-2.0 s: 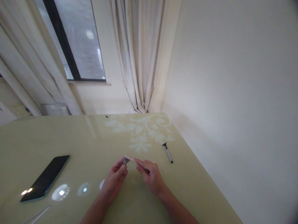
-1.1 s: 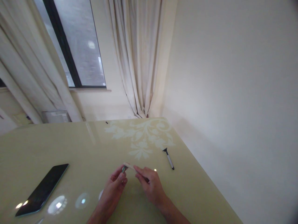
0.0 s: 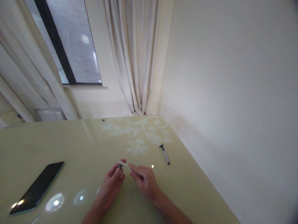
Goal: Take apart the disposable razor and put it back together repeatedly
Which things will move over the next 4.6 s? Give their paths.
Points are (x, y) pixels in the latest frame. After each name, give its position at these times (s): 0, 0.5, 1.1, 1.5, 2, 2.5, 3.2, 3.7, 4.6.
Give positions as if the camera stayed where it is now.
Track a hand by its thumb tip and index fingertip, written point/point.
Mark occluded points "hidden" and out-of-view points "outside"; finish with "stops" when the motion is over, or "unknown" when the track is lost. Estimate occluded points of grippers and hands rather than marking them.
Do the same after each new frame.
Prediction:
black and silver razor handle: (166, 156) (166, 156) (166, 156) (166, 156) (166, 156) (166, 156) (166, 156) (166, 156) (126, 157)
white toothbrush: (130, 169) (130, 170) (130, 169) (128, 171) (130, 169) (162, 146) (175, 151) stops
razor blade cartridge: (120, 166) (120, 166) (121, 167) (121, 164) (121, 165) (131, 168) (157, 152) (157, 154) (112, 161)
razor blade cartridge: (161, 146) (161, 146) (161, 146) (161, 146) (161, 146) (161, 146) (161, 146) (161, 146) (122, 152)
left hand: (120, 169)/(121, 162) (120, 168)/(122, 161) (120, 169)/(121, 162) (120, 169)/(121, 162) (120, 169)/(121, 162) (131, 170)/(129, 161) (156, 154)/(154, 150) (155, 155)/(154, 151) (112, 162)/(113, 157)
right hand: (131, 173)/(127, 165) (131, 173)/(127, 166) (132, 173)/(129, 165) (131, 173)/(127, 168) (131, 172)/(127, 167) (160, 151)/(157, 144) (173, 155)/(170, 152) (166, 153)/(166, 151) (129, 160)/(129, 162)

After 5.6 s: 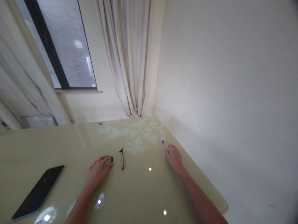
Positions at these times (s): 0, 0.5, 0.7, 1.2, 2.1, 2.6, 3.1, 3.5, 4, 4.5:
black and silver razor handle: (122, 160) (122, 160) (122, 160) (122, 159) (138, 169) (141, 172) (167, 149) (166, 150) (152, 159) (146, 165)
white toothbrush: (167, 147) (131, 155) (131, 155) (131, 158) stops
razor blade cartridge: (112, 160) (112, 160) (112, 160) (112, 160) (112, 160) (112, 160) (112, 160) (112, 160) (111, 161) (137, 168)
razor blade cartridge: (121, 150) (121, 150) (121, 150) (120, 150) (132, 165) (133, 168) (158, 152) (160, 150) stops
left hand: (110, 161)/(111, 157) (110, 162)/(110, 156) (110, 162)/(110, 156) (124, 165)/(121, 171) (131, 169)/(131, 162) (132, 172)/(132, 165) (158, 155)/(156, 150) (153, 158)/(152, 150) (108, 164)/(108, 159) (138, 174)/(135, 165)
right hand: (168, 150)/(166, 148) (133, 163)/(130, 156) (132, 162)/(129, 156) (145, 158)/(144, 158) (137, 167)/(135, 175) (139, 164)/(139, 176) (170, 140)/(164, 149) (169, 140)/(163, 148) (152, 149)/(148, 160) (138, 169)/(137, 170)

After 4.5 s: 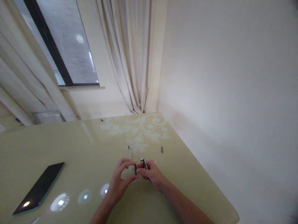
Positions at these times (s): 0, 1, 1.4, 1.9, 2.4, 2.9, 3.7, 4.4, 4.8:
black and silver razor handle: (146, 166) (145, 167) (141, 169) (142, 171) (142, 171) (143, 170) (148, 160) (171, 145) (171, 148)
white toothbrush: (130, 157) (130, 157) (130, 157) (130, 157) (130, 157) (130, 157) (130, 157) (146, 150) (172, 140)
razor blade cartridge: (136, 169) (133, 168) (131, 168) (131, 169) (131, 169) (132, 169) (138, 158) (169, 142) (168, 142)
left hand: (137, 175)/(135, 164) (133, 173)/(135, 166) (132, 174)/(132, 165) (133, 175)/(132, 165) (134, 175)/(131, 168) (134, 176)/(132, 167) (132, 168)/(131, 157) (146, 158)/(144, 165) (162, 151)/(161, 148)
right hand: (136, 170)/(137, 170) (140, 169)/(139, 165) (137, 172)/(137, 172) (137, 172)/(136, 173) (136, 172)/(132, 172) (136, 173)/(134, 173) (144, 160)/(141, 159) (164, 142)/(163, 147) (170, 138)/(167, 145)

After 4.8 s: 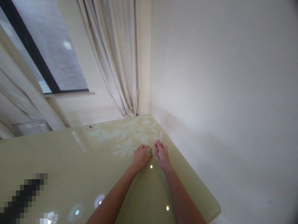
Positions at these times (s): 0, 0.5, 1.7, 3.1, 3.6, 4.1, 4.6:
white toothbrush: (160, 141) (140, 155) (132, 162) (118, 174) (122, 169) (123, 169) (118, 174)
razor blade cartridge: (151, 151) (134, 162) (128, 172) (116, 166) (114, 168) (115, 167) (114, 165)
left hand: (151, 153)/(151, 150) (137, 164)/(132, 160) (126, 169)/(127, 175) (112, 170)/(118, 164) (111, 170)/(117, 165) (110, 171)/(117, 166) (111, 169)/(117, 163)
right hand: (157, 139)/(155, 146) (134, 158)/(136, 163) (129, 170)/(132, 172) (122, 176)/(117, 169) (123, 174)/(119, 166) (123, 173)/(119, 166) (121, 176)/(117, 169)

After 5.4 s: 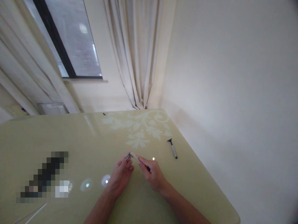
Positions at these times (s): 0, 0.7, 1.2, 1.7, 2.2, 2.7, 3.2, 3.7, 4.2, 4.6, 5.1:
white toothbrush: (141, 161) (140, 162) (135, 166) (140, 160) (137, 166) (182, 143) (182, 145) (181, 145) (182, 144) (181, 148) (181, 148)
razor blade cartridge: (128, 156) (128, 157) (131, 155) (131, 156) (130, 155) (141, 161) (154, 157) (164, 153) (167, 156) (169, 154) (171, 155)
left hand: (125, 159)/(129, 154) (124, 159)/(129, 155) (127, 160)/(132, 155) (127, 160)/(131, 156) (127, 158)/(131, 155) (142, 156)/(144, 160) (170, 148)/(163, 156) (161, 154)/(164, 153) (165, 157)/(165, 155) (164, 150)/(167, 153) (167, 155)/(170, 156)
right hand: (138, 164)/(134, 157) (138, 164)/(134, 156) (137, 167)/(132, 157) (138, 163)/(134, 155) (136, 166)/(131, 158) (177, 142)/(174, 142) (176, 144)/(174, 144) (174, 143)/(174, 144) (176, 144)/(175, 142) (175, 144)/(174, 144) (174, 144)/(173, 145)

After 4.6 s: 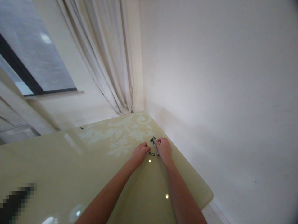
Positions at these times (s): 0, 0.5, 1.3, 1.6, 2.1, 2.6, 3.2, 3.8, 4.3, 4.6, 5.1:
black and silver razor handle: (156, 148) (156, 148) (154, 145) (137, 148) (111, 163) (108, 163) (108, 163) (108, 162) (129, 165) (124, 172) (122, 174)
white toothbrush: (157, 141) (157, 141) (157, 141) (157, 141) (157, 141) (157, 141) (122, 152) (114, 159) stops
razor blade cartridge: (152, 139) (152, 139) (151, 140) (133, 143) (108, 153) (106, 153) (106, 153) (105, 154) (124, 151) (116, 167) (116, 172)
razor blade cartridge: (152, 154) (154, 154) (129, 157) (102, 168) (99, 167) (97, 166) (95, 168) stops
left hand: (148, 150)/(151, 152) (152, 154)/(155, 155) (130, 160)/(131, 155) (102, 170)/(103, 163) (100, 168)/(102, 162) (98, 168)/(101, 162) (107, 168)/(103, 175) (109, 168)/(109, 176) (127, 177)/(125, 180) (113, 172)/(116, 162) (116, 177)/(118, 168)
right hand: (158, 141)/(158, 142) (157, 142)/(157, 143) (156, 145)/(156, 147) (138, 149)/(140, 151) (112, 159)/(113, 160) (143, 143)/(145, 142) (131, 153)/(130, 154) (127, 160)/(128, 160) (127, 156)/(125, 160) (120, 169)/(119, 175) (119, 170)/(123, 182)

